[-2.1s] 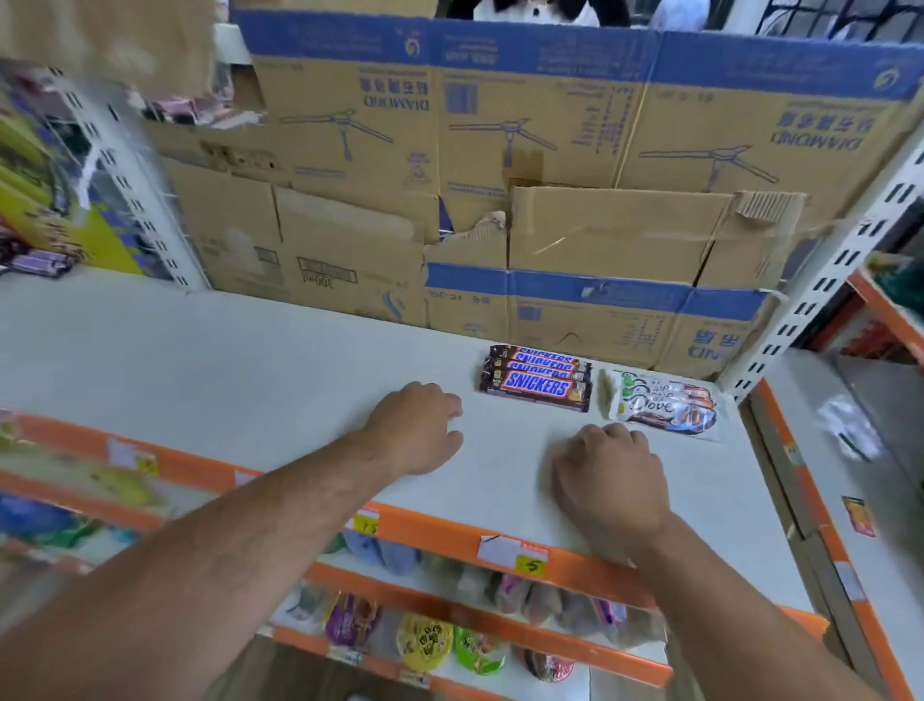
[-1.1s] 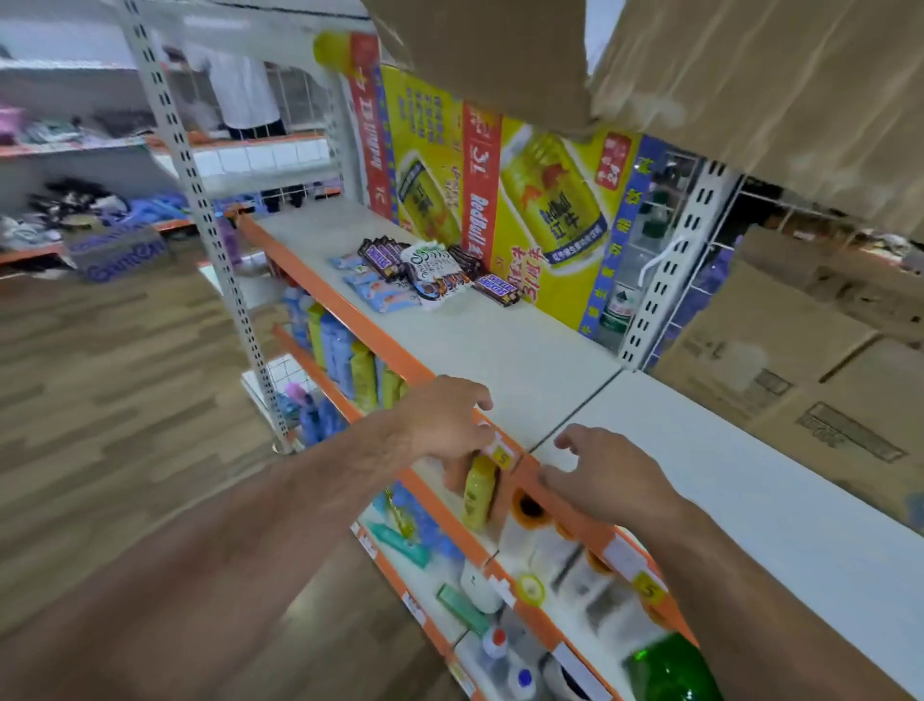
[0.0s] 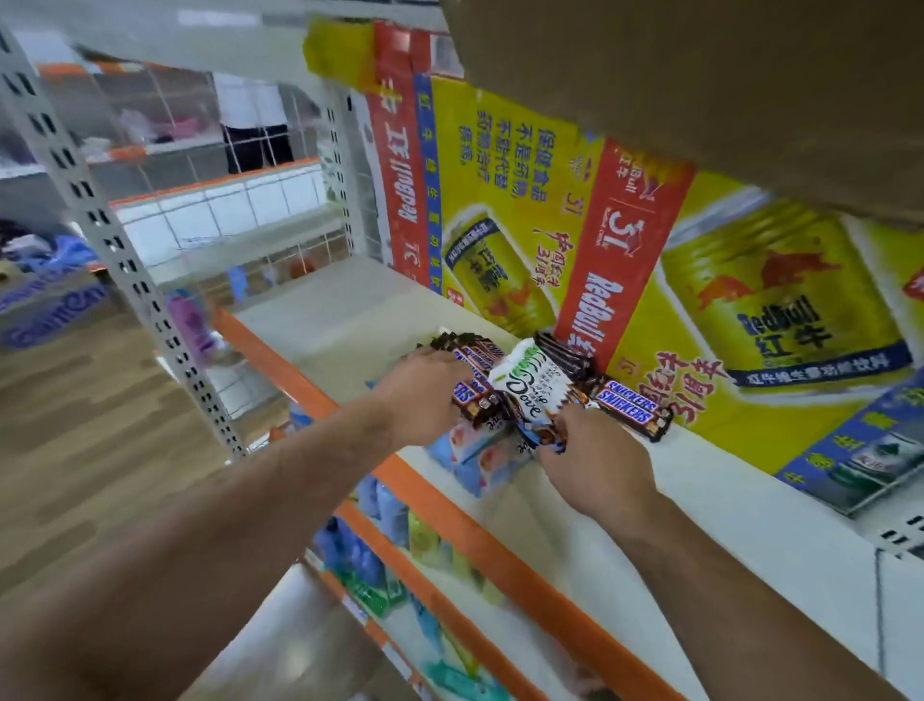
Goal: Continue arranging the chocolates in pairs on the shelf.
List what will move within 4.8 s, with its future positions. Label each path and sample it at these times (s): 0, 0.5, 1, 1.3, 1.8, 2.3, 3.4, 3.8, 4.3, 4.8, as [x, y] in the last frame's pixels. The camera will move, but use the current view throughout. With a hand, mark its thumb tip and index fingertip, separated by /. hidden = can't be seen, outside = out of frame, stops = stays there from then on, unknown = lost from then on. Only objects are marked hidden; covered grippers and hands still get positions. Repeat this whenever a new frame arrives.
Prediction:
brown Snickers bar: [471, 395] [464, 401] [592, 451] [741, 574] outside outside hidden hidden hidden outside
white and blue Dove bar: [525, 409] [521, 411] [631, 523] outside outside outside hidden hidden hidden hidden
left hand: [447, 405]/[465, 384] [440, 391]/[452, 385] [588, 457]/[596, 450] [750, 583]/[766, 575] outside outside unknown
right hand: [540, 441]/[557, 428] [538, 446]/[560, 438] [664, 552]/[670, 557] outside outside unknown

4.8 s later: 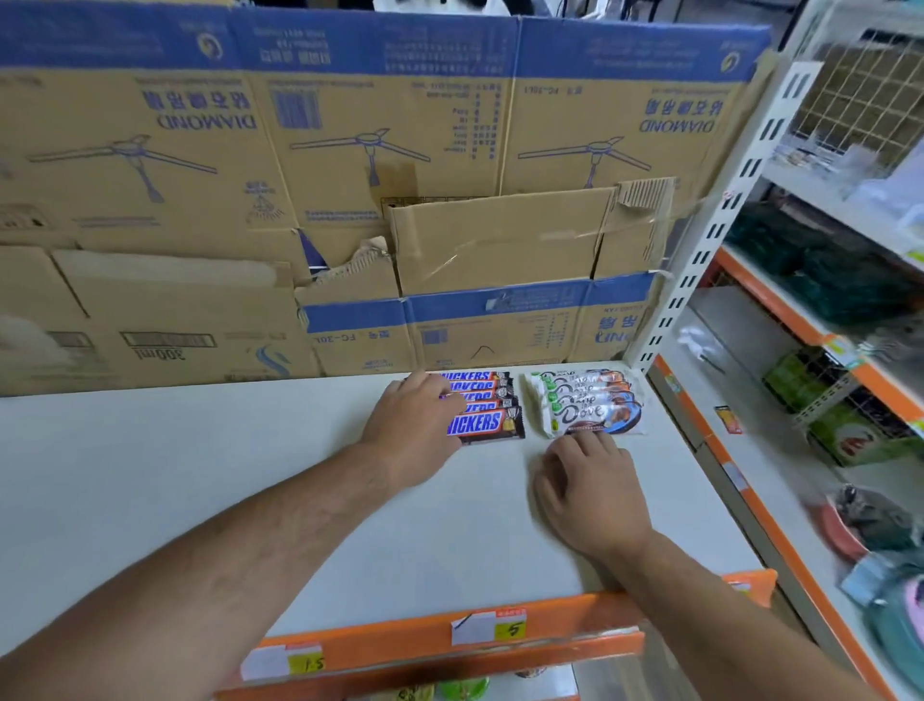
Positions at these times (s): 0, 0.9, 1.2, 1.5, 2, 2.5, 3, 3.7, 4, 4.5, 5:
left hand: [462, 432]/[464, 400] [430, 431]/[415, 399] [381, 502]/[363, 469] [241, 575]/[222, 534] outside outside outside outside outside outside outside
right hand: [544, 477]/[559, 470] [539, 481]/[552, 479] [483, 507]/[499, 501] [320, 604]/[345, 555] outside outside outside outside outside outside outside

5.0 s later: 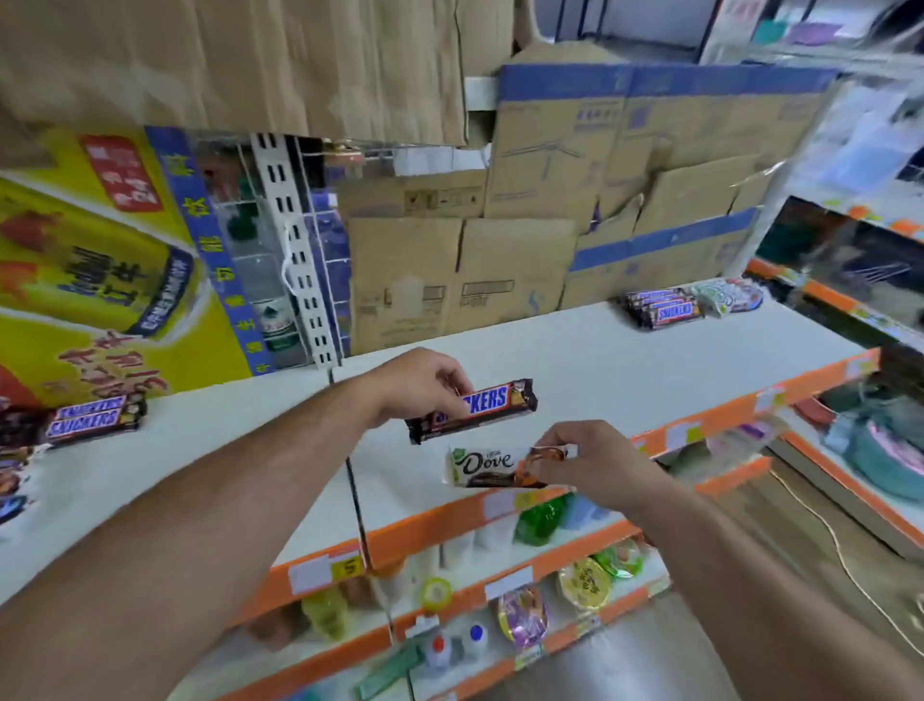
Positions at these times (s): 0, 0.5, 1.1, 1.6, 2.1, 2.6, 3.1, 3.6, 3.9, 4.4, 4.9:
brown Snickers bar: [474, 409] [621, 364] [662, 317] [692, 311] [710, 321] [696, 322] [683, 318] [681, 316] stops
white and orange Dove bar: [508, 465] [643, 401] [679, 344] [737, 315] [737, 308] [744, 305] stops
left hand: [465, 417]/[470, 403] [616, 365]/[620, 358] [662, 318]/[661, 311] [695, 312]/[694, 304] [715, 320]/[709, 313] [696, 321]/[698, 315] [688, 322]/[676, 310] [682, 318]/[675, 306] [686, 322]/[667, 302] [672, 373]/[634, 360] [525, 457]/[488, 445]
right hand: [527, 465]/[535, 467] [666, 404]/[671, 404] [700, 345]/[703, 344] [749, 313]/[757, 309] [759, 298]/[758, 290] [750, 332]/[745, 332] [738, 348]/[732, 336] [737, 346]/[731, 333] [741, 345]/[734, 338] [728, 374]/[719, 374] [585, 443]/[557, 416]

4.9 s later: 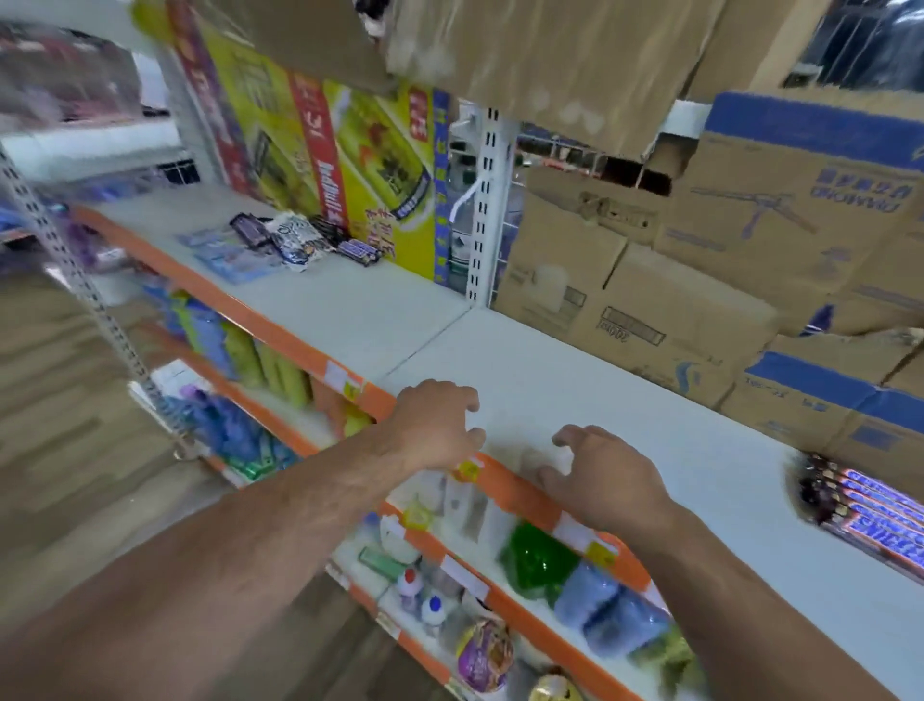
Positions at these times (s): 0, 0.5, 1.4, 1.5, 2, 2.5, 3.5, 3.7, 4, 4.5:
brown Snickers bar: [250, 231] [250, 231] [256, 231] [260, 235] [277, 225] [317, 265] [638, 478] [752, 502] [871, 530] outside
white and blue Dove bar: hidden hidden [297, 247] [303, 255] [306, 271] [325, 312] [625, 536] [717, 571] [821, 605] outside
left hand: [483, 427]/[477, 402] [281, 328]/[285, 322] [232, 227]/[253, 221] [236, 229]/[259, 221] [264, 226]/[268, 222] [310, 261]/[315, 262] [632, 466]/[635, 473] [747, 493]/[749, 497] [866, 523]/[861, 521] outside
right hand: [534, 463]/[550, 437] [317, 336]/[342, 322] [281, 247]/[301, 242] [281, 251]/[305, 245] [292, 260]/[294, 259] [312, 296]/[307, 291] [636, 545]/[633, 543] [749, 583]/[748, 584] [866, 622]/[868, 616] outside

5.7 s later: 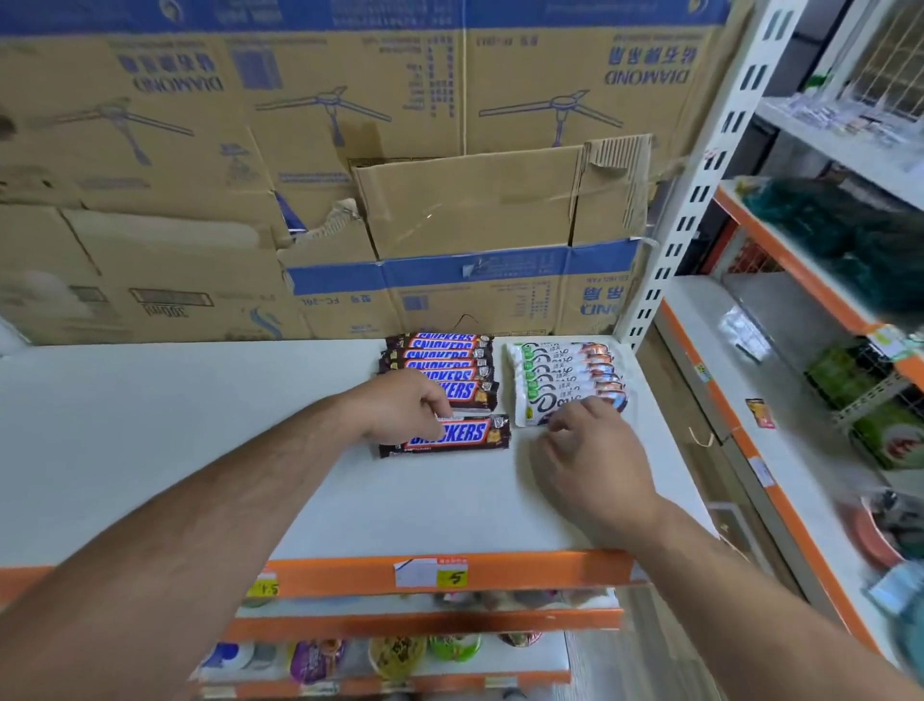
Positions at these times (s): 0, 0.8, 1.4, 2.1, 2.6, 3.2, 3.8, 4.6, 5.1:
brown Snickers bar: [446, 434] [440, 407] stops
left hand: [444, 430]/[454, 421] [427, 414]/[442, 392] [426, 415]/[439, 393] [247, 544]/[237, 498] outside outside outside outside outside
right hand: [545, 437]/[556, 439] [489, 488]/[510, 454] [487, 488]/[506, 450] [377, 530]/[398, 520] outside outside outside outside outside

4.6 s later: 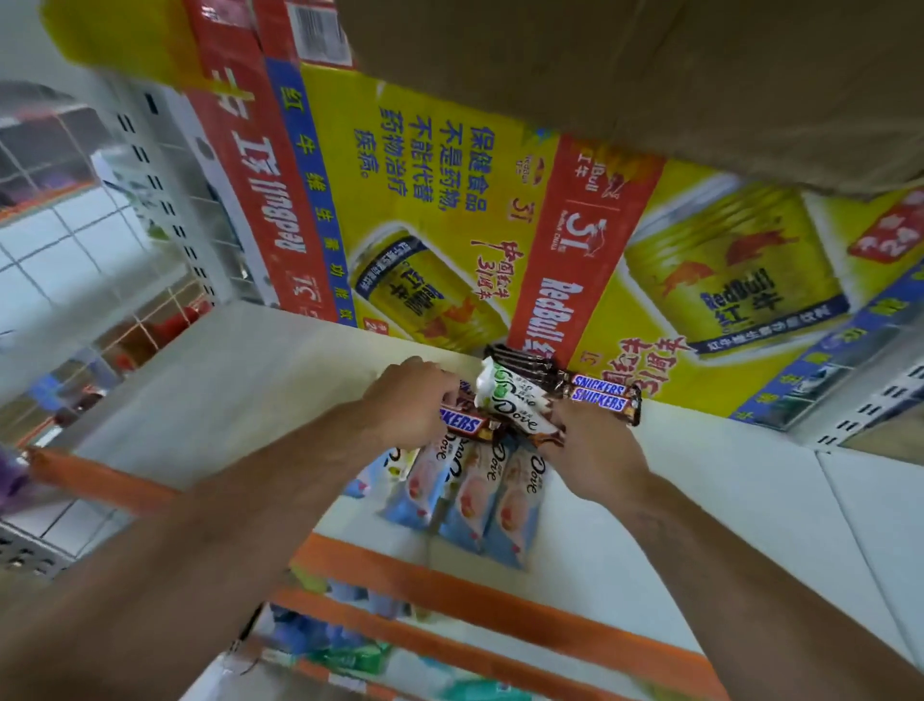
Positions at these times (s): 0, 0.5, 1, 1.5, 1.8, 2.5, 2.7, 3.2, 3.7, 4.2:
brown Snickers bar: [461, 421] [589, 419] [902, 598] outside outside outside outside outside outside outside
white and orange Dove bar: [521, 415] [632, 497] outside outside outside outside outside outside outside outside
left hand: [439, 425]/[450, 406] [578, 428]/[592, 417] [882, 591]/[906, 587] outside outside outside outside outside outside outside
right hand: [543, 440]/[553, 429] [655, 509]/[662, 515] outside outside outside outside outside outside outside outside

